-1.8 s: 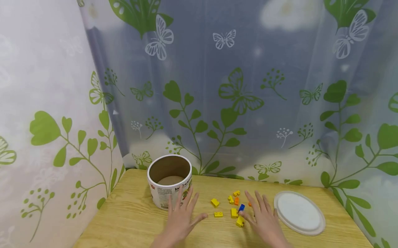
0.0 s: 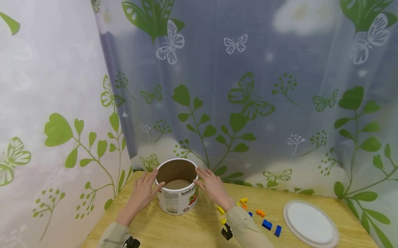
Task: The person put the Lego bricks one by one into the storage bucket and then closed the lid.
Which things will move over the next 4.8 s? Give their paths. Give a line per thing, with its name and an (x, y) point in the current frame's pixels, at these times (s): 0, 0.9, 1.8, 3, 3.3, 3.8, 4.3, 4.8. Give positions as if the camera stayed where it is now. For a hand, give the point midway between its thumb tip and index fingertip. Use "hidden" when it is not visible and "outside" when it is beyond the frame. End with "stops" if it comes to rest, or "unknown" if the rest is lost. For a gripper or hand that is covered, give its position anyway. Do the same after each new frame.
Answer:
white storage bucket: (178, 186) (182, 189) (191, 200) (199, 216) stops
left hand: (163, 173) (167, 177) (175, 187) (181, 201) (181, 202) (186, 190) stops
right hand: (196, 172) (200, 176) (211, 187) (220, 204) (221, 205) (221, 205) (223, 204) (248, 193)

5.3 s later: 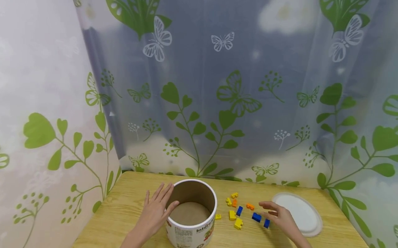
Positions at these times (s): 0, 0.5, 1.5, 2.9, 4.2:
blue Lego brick: (267, 223) (267, 223) (259, 207) (216, 186) (181, 215)
right hand: (256, 202) (260, 218) (253, 204) (212, 183) (199, 185)

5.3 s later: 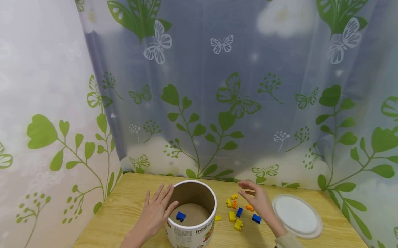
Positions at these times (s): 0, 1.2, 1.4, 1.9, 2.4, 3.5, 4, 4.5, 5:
blue Lego brick: (256, 218) (256, 218) (257, 218) (256, 213) (254, 206) (226, 187) (207, 189) (197, 199) (205, 216)
right hand: (236, 184) (250, 212) (250, 213) (249, 207) (246, 201) (220, 184) (201, 186) (194, 195) (196, 190)

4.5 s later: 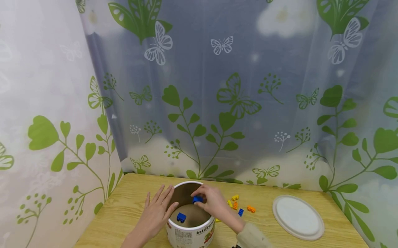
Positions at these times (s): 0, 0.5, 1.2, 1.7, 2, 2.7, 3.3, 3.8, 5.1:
blue Lego brick: (198, 200) (206, 217) stops
orange Lego brick: (251, 209) (251, 209) (251, 209) (251, 209) (251, 209) (251, 207) (251, 202) (249, 195) (229, 187)
right hand: (194, 196) (196, 191) (218, 181) (238, 183) (242, 189) (245, 203) (246, 197) (243, 191) (223, 184)

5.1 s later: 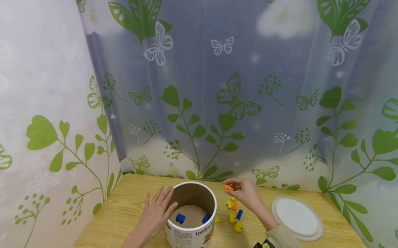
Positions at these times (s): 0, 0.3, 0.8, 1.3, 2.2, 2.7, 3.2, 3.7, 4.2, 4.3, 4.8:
orange Lego brick: (228, 187) (215, 187) (199, 195) (190, 211) stops
blue Lego brick: (239, 214) (239, 214) (239, 214) (239, 214) (239, 214) (239, 214) (239, 214) (239, 215) (241, 214) (242, 213) (243, 206)
right hand: (223, 184) (211, 184) (195, 191) (195, 192) (224, 183) (235, 193) (237, 206) (236, 211) (238, 210) (239, 210) (239, 202)

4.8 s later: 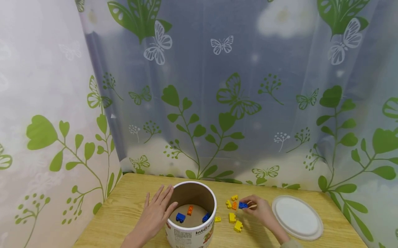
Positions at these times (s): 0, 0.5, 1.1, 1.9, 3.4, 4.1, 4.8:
blue Lego brick: (243, 205) (243, 200) (234, 190) (199, 194) (180, 223) stops
right hand: (239, 202) (239, 197) (230, 187) (197, 191) (227, 193) (234, 214) (233, 220)

